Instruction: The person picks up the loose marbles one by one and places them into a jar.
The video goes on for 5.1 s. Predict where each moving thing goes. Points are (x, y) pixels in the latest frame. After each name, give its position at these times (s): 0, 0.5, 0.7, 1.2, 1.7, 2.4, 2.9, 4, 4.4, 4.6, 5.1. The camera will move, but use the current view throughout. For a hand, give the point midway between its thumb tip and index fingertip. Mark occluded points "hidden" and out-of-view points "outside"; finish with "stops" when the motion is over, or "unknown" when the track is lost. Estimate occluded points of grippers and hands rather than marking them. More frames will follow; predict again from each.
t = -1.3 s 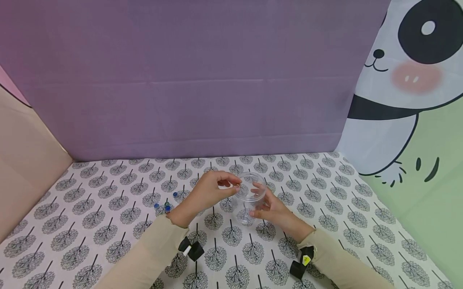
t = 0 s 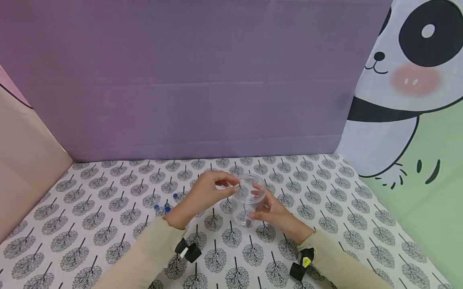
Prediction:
left hand: (232, 186) (229, 185) (226, 185) (217, 187) (203, 192) (187, 194) (176, 195) (161, 199) (159, 199) (158, 200) (157, 202)

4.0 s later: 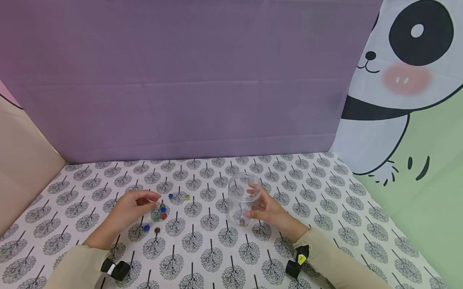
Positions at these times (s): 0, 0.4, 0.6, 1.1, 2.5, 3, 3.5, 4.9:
blue glass marble: hidden hidden hidden hidden (152, 207) (152, 205) (153, 199) (177, 191)
left hand: (156, 199) (154, 199) (153, 201) (152, 202) (151, 206) (152, 203) (152, 196) (175, 190)

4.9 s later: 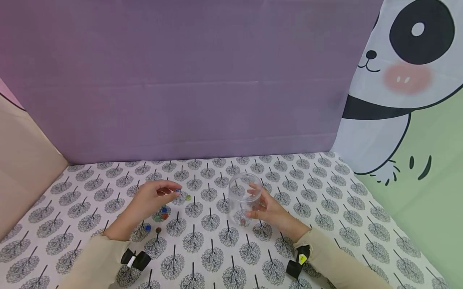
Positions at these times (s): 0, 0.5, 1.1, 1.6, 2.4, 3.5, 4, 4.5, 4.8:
blue glass marble: (177, 192) (188, 188) (202, 185) (213, 183) (229, 181) (233, 184) (234, 184) hidden hidden
left hand: (176, 190) (187, 187) (199, 185) (211, 183) (227, 181) (231, 184) stops

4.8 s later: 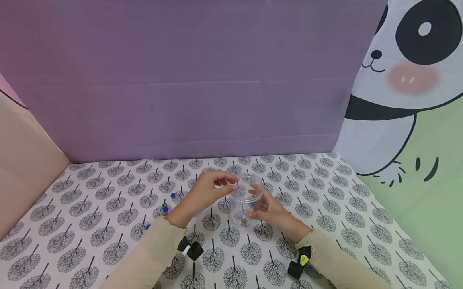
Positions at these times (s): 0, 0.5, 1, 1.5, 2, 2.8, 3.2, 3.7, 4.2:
left hand: (231, 183) (226, 183) (218, 188) (207, 194) (195, 196) (184, 198) (179, 200) (174, 201) (165, 204)

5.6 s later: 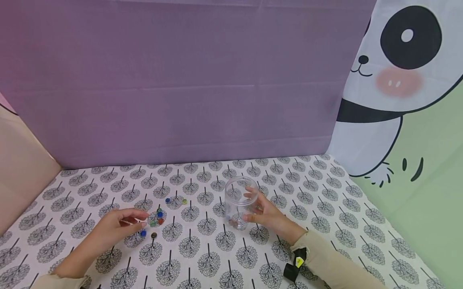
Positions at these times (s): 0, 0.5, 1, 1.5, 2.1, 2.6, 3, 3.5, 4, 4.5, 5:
deep blue marble: (143, 233) (143, 233) (143, 233) (143, 233) (143, 233) (143, 233) (143, 233) (143, 231) (145, 228) (150, 222) (156, 220)
left hand: (144, 218) (143, 220) (142, 222) (144, 228) (144, 230) (144, 232) (144, 232) (144, 230) (145, 228) (150, 222) (156, 218)

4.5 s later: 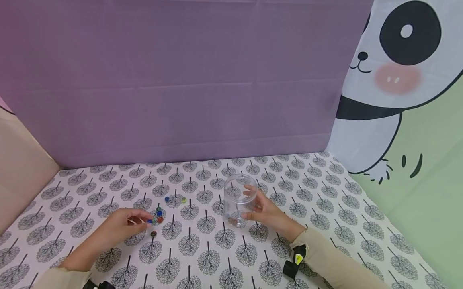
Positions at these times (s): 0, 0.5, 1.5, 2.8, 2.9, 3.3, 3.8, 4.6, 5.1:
deep blue marble: (150, 221) (155, 218) (170, 215) (195, 204) (196, 203) (204, 204) (212, 202) (221, 194) (224, 191)
left hand: (149, 221) (156, 217) (169, 213) (193, 204) (194, 204) (202, 204) (209, 202) (218, 194) (222, 191)

